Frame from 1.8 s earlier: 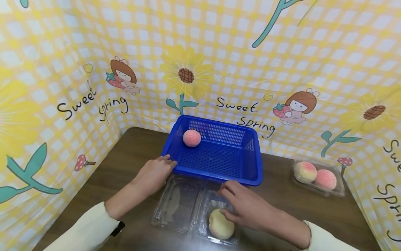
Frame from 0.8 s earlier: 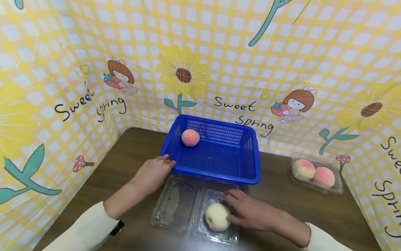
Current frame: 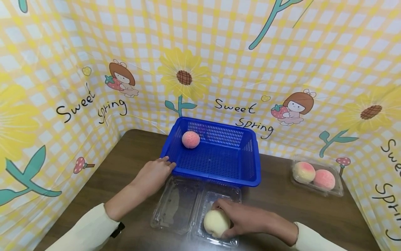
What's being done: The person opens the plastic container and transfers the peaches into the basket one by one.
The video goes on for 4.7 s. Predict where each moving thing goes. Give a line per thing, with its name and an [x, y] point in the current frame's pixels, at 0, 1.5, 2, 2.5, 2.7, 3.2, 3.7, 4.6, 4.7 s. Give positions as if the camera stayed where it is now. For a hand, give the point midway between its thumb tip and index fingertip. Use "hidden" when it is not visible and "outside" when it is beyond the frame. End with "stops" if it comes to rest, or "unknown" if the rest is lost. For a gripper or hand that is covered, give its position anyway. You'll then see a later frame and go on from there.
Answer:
pale yellow and pink peach: [216, 222] [215, 222] [214, 213] [214, 199] [214, 196] [214, 182] [214, 171] [218, 153] [218, 152]
right hand: [211, 222] [205, 221] [203, 212] [204, 198] [203, 195] [203, 182] [205, 171] [208, 152] [208, 151]

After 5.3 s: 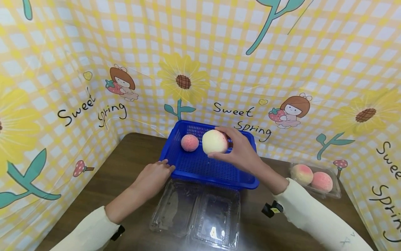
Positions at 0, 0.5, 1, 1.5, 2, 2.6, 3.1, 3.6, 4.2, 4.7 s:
pale yellow and pink peach: [215, 143] [213, 138] [213, 132] [210, 130] [209, 135] [208, 143] stops
right hand: [205, 142] [204, 137] [203, 131] [200, 131] [200, 135] [200, 145] [198, 145] [197, 146] [196, 146] [198, 144]

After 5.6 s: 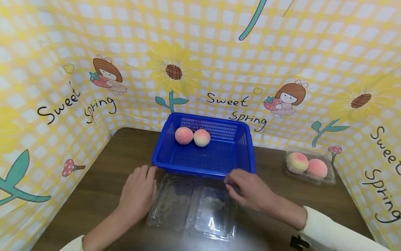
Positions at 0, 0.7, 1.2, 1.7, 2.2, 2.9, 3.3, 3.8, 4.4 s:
open clear plastic clamshell container: [193, 206] [194, 204] [190, 207] [167, 203] [140, 196] [126, 193] [125, 194] [123, 195] [121, 194]
left hand: [151, 174] [148, 196] [147, 199] [126, 191] [96, 193] [85, 191] [83, 190] [86, 184] [149, 161]
right hand: [220, 182] [226, 197] [222, 200] [203, 199] [175, 191] [160, 189] [156, 190] [162, 194] [241, 173]

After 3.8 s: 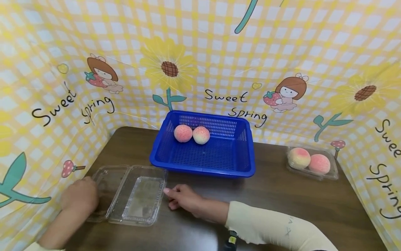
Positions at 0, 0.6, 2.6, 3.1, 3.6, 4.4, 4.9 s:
closed clear plastic container with two peaches: [312, 162] [312, 162] hidden [297, 175] [290, 188] [276, 212] [275, 213]
left hand: [85, 185] [147, 161] [161, 164] [161, 164] [159, 164] [208, 215] [229, 220]
right hand: [160, 193] [240, 171] unknown

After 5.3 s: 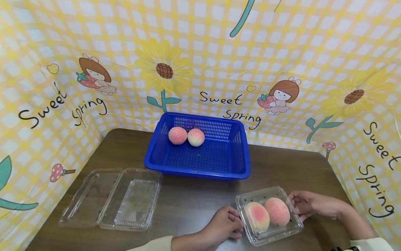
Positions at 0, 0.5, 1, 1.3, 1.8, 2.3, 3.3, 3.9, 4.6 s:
closed clear plastic container with two peaches: [269, 215] [269, 219] [242, 212] [223, 206] [211, 207] stops
left hand: [234, 218] [235, 222] [207, 210] [190, 202] [179, 203] [210, 216] [216, 219] [217, 216] [221, 212]
right hand: [284, 206] [284, 209] [261, 210] [243, 208] [231, 209] [232, 215] stops

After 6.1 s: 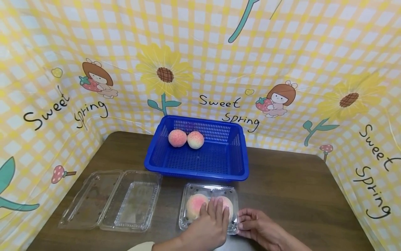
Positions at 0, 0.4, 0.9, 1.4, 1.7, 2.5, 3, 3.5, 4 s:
closed clear plastic container with two peaches: [209, 208] [209, 208] [208, 206] [209, 208] [211, 209] [210, 213] [210, 215] stops
left hand: [219, 213] [219, 215] [219, 211] [215, 216] [205, 215] [199, 229] [204, 220] [205, 228] [203, 228]
right hand: [230, 220] [229, 222] [228, 221] [229, 216] [232, 211] [231, 214] [221, 228] stops

